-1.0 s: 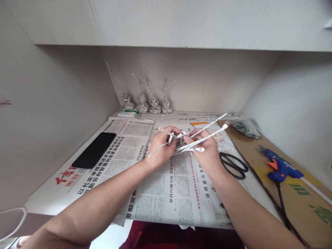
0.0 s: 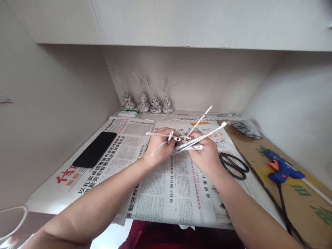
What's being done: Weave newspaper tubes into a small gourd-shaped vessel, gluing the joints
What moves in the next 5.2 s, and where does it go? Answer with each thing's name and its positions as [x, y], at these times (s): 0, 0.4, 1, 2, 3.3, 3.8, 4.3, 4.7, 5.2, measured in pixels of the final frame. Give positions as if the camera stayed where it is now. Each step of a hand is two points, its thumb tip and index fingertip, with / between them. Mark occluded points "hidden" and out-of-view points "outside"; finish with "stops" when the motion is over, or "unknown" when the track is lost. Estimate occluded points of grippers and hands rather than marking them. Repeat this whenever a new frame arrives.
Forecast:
left hand: [175, 138]/[181, 137] [176, 139]/[182, 137] [179, 143]/[185, 142] [180, 142]/[184, 143] [180, 139]/[181, 140] [183, 142]/[184, 138] [178, 142]/[179, 138] [178, 147]/[184, 146] [182, 145]/[177, 140]

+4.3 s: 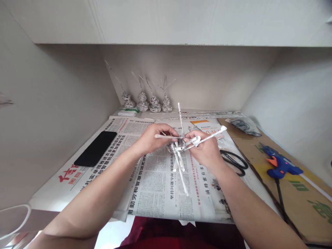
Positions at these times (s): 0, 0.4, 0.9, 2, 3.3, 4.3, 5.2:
woven newspaper gourd with long loose spokes: [178, 145] [181, 147] [181, 146] [182, 146] [183, 152] [181, 153] [176, 141]
left hand: [178, 140]/[179, 136] [177, 145]/[183, 144] [182, 143]/[176, 138] [179, 141]/[187, 134] [182, 135]/[181, 135] [184, 135]/[182, 136] [173, 127]/[172, 126]
right hand: [185, 141]/[185, 142] [185, 144]/[184, 142] [185, 144]/[184, 142] [186, 142]/[182, 140] [188, 138]/[182, 133] [188, 140]/[183, 139] [212, 134]/[208, 134]

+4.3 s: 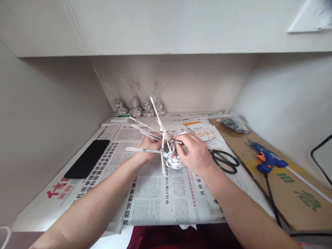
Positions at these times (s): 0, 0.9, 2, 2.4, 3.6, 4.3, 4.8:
woven newspaper gourd with long loose spokes: [173, 156] [168, 145] [172, 159] [167, 160] [168, 163] [163, 143] [164, 144]
bundle of rolled newspaper tubes: [191, 117] [191, 117] [191, 117] [181, 117] [183, 120] [190, 122] [190, 122]
left hand: [174, 139]/[174, 139] [164, 131]/[164, 130] [172, 139]/[173, 140] [173, 145]/[177, 147] [173, 148]/[178, 148] [163, 133]/[164, 132] [164, 132]/[165, 133]
right hand: [179, 143]/[174, 142] [203, 135]/[199, 135] [180, 150]/[177, 151] [178, 123]/[176, 122] [184, 123]/[178, 120] [268, 153]/[274, 165] [264, 162]/[274, 174]

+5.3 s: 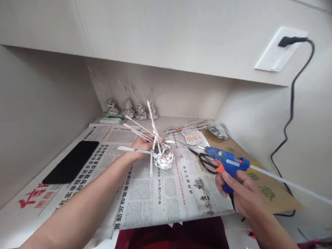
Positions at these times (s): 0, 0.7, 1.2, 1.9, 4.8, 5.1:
woven newspaper gourd with long loose spokes: [163, 157] [165, 162] [164, 162] [164, 162] [133, 129] [131, 125]
blue hot glue gun: [227, 163] [198, 171] [194, 171] [193, 170] [232, 159] [232, 159]
left hand: [163, 142]/[163, 141] [168, 145]/[166, 145] [167, 146]/[167, 146] [168, 146]/[167, 147] [122, 116]/[123, 116] [119, 114]/[120, 114]
right hand: [221, 172]/[216, 169] [195, 181]/[192, 172] [192, 181]/[190, 171] [193, 177]/[190, 173] unknown

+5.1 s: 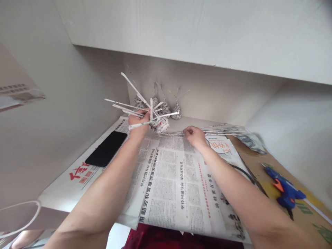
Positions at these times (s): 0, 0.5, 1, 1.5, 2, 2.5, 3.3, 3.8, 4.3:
woven newspaper gourd with long loose spokes: [160, 123] [160, 126] [159, 126] [164, 126] [164, 128] [166, 129] [169, 133] stops
single long newspaper tube: hidden hidden hidden [235, 121] [241, 122] [241, 122] [232, 121] [221, 123] [213, 128]
left hand: [151, 112]/[152, 111] [153, 113]/[153, 113] [151, 113]/[152, 114] [158, 114]/[158, 115] [158, 115]/[159, 116] [160, 117]/[161, 118] [166, 122]/[167, 122] stops
right hand: [183, 132]/[182, 134] [179, 134]/[178, 134] [179, 132]/[177, 133] [188, 118]/[182, 116] [190, 119]/[182, 117] [186, 120]/[181, 120] [183, 122]/[182, 124] stops

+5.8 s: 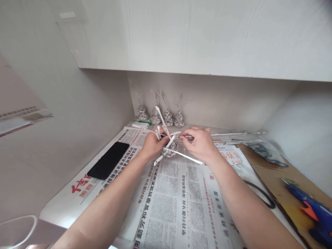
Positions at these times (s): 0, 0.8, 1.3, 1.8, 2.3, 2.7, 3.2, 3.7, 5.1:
woven newspaper gourd with long loose spokes: [170, 147] [170, 151] [173, 152] [173, 155] [171, 154] [173, 156] stops
single long newspaper tube: [213, 135] [206, 138] [199, 145] [201, 143] [203, 140] [216, 145] [220, 148] stops
left hand: [170, 136]/[171, 137] [172, 139]/[172, 139] [172, 139]/[174, 139] [170, 141]/[174, 139] [169, 140]/[170, 138] [172, 142]/[171, 141] [174, 142]/[172, 141] [172, 144]/[173, 143] [172, 144]/[172, 142]
right hand: [182, 137]/[181, 140] [181, 138]/[179, 140] [180, 140]/[178, 141] [183, 142]/[181, 141] [192, 141]/[191, 139] [198, 145]/[196, 141] [180, 143]/[175, 141] [179, 145]/[178, 144] [182, 143]/[177, 144]

